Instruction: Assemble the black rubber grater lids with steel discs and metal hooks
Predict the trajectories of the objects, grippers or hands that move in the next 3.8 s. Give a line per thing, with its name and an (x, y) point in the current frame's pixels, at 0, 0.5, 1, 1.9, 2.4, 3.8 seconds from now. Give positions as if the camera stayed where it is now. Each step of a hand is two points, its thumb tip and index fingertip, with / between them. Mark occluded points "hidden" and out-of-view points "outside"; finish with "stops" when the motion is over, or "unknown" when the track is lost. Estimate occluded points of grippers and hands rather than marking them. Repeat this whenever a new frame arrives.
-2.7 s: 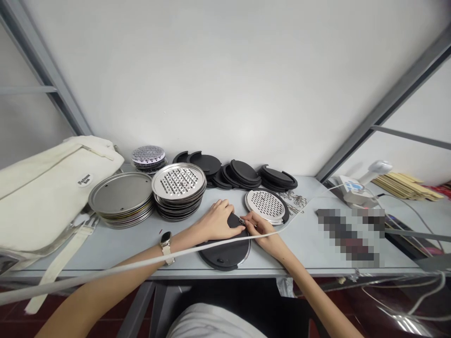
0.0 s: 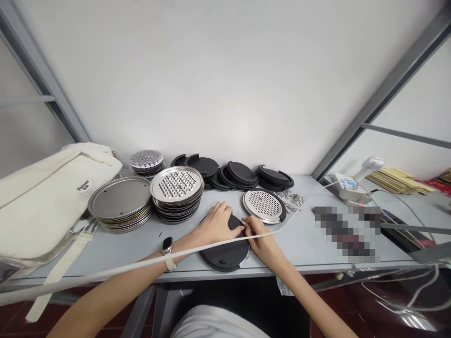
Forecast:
small metal hook: (244, 223) (249, 222) hidden hidden hidden (236, 214)
right hand: (248, 229)/(243, 229) (252, 227)/(247, 217) (250, 226)/(251, 232) (248, 231)/(248, 235) (249, 228)/(250, 234) (238, 213)/(244, 222)

